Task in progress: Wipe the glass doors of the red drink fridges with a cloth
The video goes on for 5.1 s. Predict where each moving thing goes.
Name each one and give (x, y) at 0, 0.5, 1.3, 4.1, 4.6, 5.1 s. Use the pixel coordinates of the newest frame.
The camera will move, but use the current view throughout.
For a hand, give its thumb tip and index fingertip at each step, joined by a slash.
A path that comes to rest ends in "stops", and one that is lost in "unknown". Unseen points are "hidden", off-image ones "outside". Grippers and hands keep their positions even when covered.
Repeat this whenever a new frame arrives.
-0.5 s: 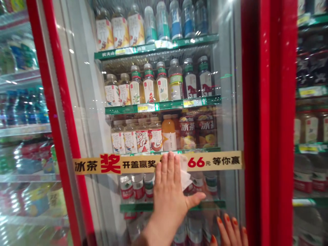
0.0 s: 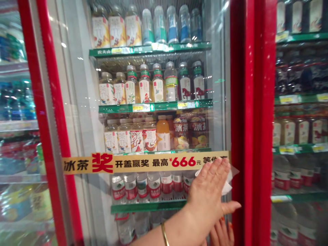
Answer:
white wiping cloth: (219, 178) (125, 184) (217, 150) (202, 162) (199, 166) (213, 188)
left hand: (240, 207)/(226, 164) (139, 191)/(115, 172) (119, 195)/(109, 181) unknown

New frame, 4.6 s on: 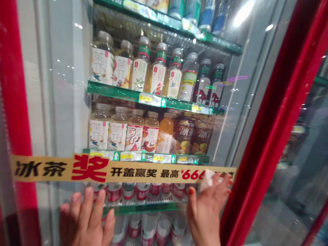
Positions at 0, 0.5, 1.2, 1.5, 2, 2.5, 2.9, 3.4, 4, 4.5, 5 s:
white wiping cloth: (209, 180) (215, 200) (154, 212) (208, 169) (197, 159) (183, 173) (208, 179) (186, 178) (164, 212) (158, 200) (169, 203)
right hand: (182, 188)/(208, 174) (188, 210)/(212, 197) (144, 222)/(154, 198) (185, 186)/(206, 170) (174, 178)/(194, 160) (170, 191)/(186, 174) (192, 194)/(211, 181) (170, 200)/(187, 183) (148, 223)/(153, 205) (140, 218)/(146, 191) (148, 217)/(152, 195)

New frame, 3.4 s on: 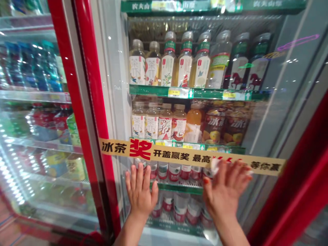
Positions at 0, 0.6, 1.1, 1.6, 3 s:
white wiping cloth: (219, 166) (197, 192) (192, 181) (202, 185) (230, 162)
right hand: (203, 183)/(221, 170) (183, 197)/(188, 184) (177, 192)/(181, 172) (183, 193)/(187, 175) (199, 178)/(201, 157)

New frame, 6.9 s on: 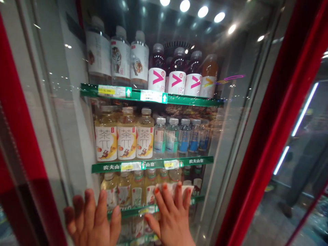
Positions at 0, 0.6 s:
white wiping cloth: (177, 190) (222, 180)
right hand: (162, 202)/(169, 185) (199, 190)/(216, 176)

